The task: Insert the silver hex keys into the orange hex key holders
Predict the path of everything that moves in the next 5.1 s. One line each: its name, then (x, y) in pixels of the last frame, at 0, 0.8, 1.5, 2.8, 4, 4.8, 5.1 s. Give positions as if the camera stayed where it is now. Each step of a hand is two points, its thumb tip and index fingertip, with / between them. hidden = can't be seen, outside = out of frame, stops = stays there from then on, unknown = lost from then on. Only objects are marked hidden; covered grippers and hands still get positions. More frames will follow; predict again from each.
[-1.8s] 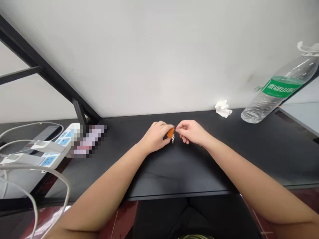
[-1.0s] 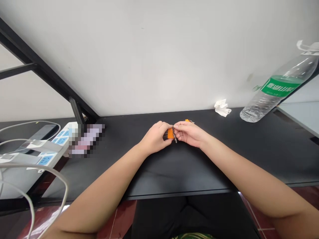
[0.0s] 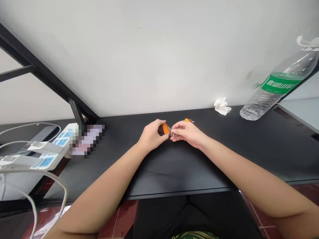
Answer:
orange hex key holder: (165, 129) (168, 129) (166, 132) (168, 129) (164, 128) (172, 133) (172, 133)
left hand: (168, 134)/(165, 123) (168, 134)/(170, 119) (166, 136)/(166, 130) (169, 134)/(168, 125) (164, 133)/(164, 124) (173, 138)/(173, 129) (173, 137)/(173, 131)
right hand: (170, 130)/(172, 131) (169, 133)/(172, 132) (177, 131)/(178, 129) (169, 131)/(171, 125) (184, 131)/(185, 132) (171, 131)/(175, 130) (176, 134)/(175, 129)

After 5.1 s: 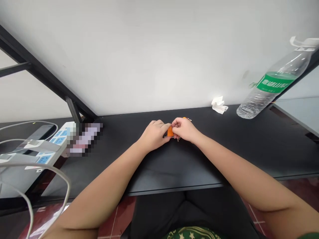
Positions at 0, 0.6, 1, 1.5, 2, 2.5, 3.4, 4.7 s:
orange hex key holder: (170, 131) (167, 132) (162, 127) stops
left hand: (171, 135)/(171, 129) (167, 135)/(169, 126) (163, 131)/(162, 122) stops
right hand: (173, 132)/(173, 128) (179, 130)/(179, 128) (183, 132)/(183, 131) (184, 131)/(183, 131) (184, 135)/(185, 135) (185, 135)/(184, 133) (185, 132)/(186, 131) (186, 132)/(185, 134)

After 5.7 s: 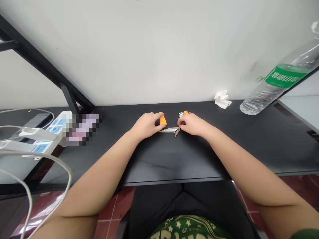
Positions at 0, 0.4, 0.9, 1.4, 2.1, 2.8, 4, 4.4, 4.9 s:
orange hex key holder: (163, 120) (163, 121) (163, 121) (163, 121) (168, 123) (164, 118) (160, 112) (161, 114) (165, 119)
largest silver hex key: (168, 132) (168, 132) (168, 132) (168, 132) (168, 132) (168, 132) (170, 121) (170, 119) (166, 124)
left hand: (164, 126)/(164, 115) (164, 126)/(164, 115) (164, 126)/(165, 115) (164, 126)/(165, 115) (170, 129)/(171, 118) (167, 124)/(166, 114) (164, 119)/(162, 106) (166, 122)/(164, 108) (168, 126)/(168, 114)
right hand: (183, 126)/(180, 129) (183, 125)/(180, 128) (182, 126)/(180, 130) (181, 126)/(180, 130) (187, 125)/(186, 128) (187, 121)/(183, 124) (178, 125)/(174, 125) (179, 119)/(174, 120) (168, 125)/(169, 126)

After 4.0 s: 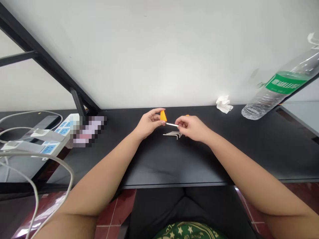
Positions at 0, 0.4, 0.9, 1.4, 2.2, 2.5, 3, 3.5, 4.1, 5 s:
orange hex key holder: (163, 116) (164, 118) (168, 123) (167, 123) (166, 122) (165, 121) (166, 124) (167, 123) (166, 123) (169, 124)
largest silver hex key: (172, 125) (173, 122) (168, 128) (167, 127) hidden hidden hidden hidden hidden (166, 130)
large silver hex key: (171, 135) (171, 135) (171, 135) (171, 135) (175, 124) (174, 122) (175, 123) (174, 124) (172, 125) (168, 128)
left hand: (167, 122)/(164, 110) (168, 125)/(166, 112) (171, 129)/(170, 117) (168, 128)/(170, 117) (168, 128)/(168, 117) (168, 127)/(167, 116) (169, 130)/(170, 119) (170, 130)/(169, 118) stops
right hand: (180, 129)/(176, 129) (181, 123)/(176, 124) (171, 128)/(171, 129) (175, 137)/(177, 137) (182, 123)/(180, 126) (183, 121)/(180, 124) (182, 122)/(178, 125) (180, 123)/(176, 127) (181, 125)/(175, 128) (171, 127)/(171, 129)

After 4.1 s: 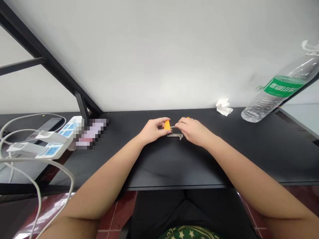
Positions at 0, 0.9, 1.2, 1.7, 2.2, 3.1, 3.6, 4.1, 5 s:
large silver hex key: (173, 127) (170, 130) (168, 129) (165, 127) hidden hidden hidden hidden hidden
medium silver hex key: (174, 136) (174, 136) (174, 137) (173, 137) (174, 126) (170, 129) hidden hidden hidden
medium silver hex key: hidden hidden hidden (175, 134) (175, 134) (175, 134) (177, 135) (174, 126) (167, 125)
right hand: (182, 128)/(176, 130) (173, 130)/(173, 132) (171, 131)/(172, 133) (179, 138)/(180, 141) (182, 126)/(179, 129) (180, 130)/(178, 131) (183, 138)/(183, 139) (181, 126)/(177, 129) (180, 133)/(178, 135)

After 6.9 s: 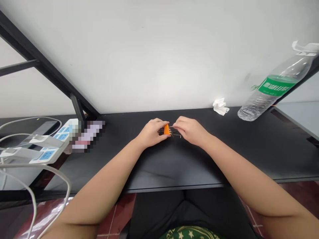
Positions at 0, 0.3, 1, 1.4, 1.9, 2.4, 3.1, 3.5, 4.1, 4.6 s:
orange hex key holder: (166, 130) (170, 132) (165, 127) (167, 129) (167, 130) (172, 135) (164, 126) (166, 129) (168, 131) (172, 133)
thin silver hex key: (176, 135) (176, 134) (174, 131) (173, 126) (173, 125) (173, 131) hidden hidden hidden hidden
smallest silver hex key: hidden hidden hidden (174, 132) (174, 132) (176, 133) (177, 134) (172, 125) (172, 126) (173, 128)
left hand: (169, 135)/(170, 124) (173, 137)/(174, 127) (167, 134)/(167, 123) (170, 136)/(169, 124) (170, 136)/(169, 124) (174, 141)/(175, 130) (167, 131)/(165, 120) (169, 136)/(168, 125) (170, 137)/(170, 126) (175, 140)/(176, 129)
right hand: (177, 127)/(174, 131) (170, 127)/(176, 129) (180, 133)/(179, 135) (179, 128)/(177, 131) (179, 126)/(176, 130) (171, 130)/(174, 128) (183, 138)/(182, 139) (179, 128)/(178, 130) (177, 127)/(173, 130) (173, 127)/(177, 126)

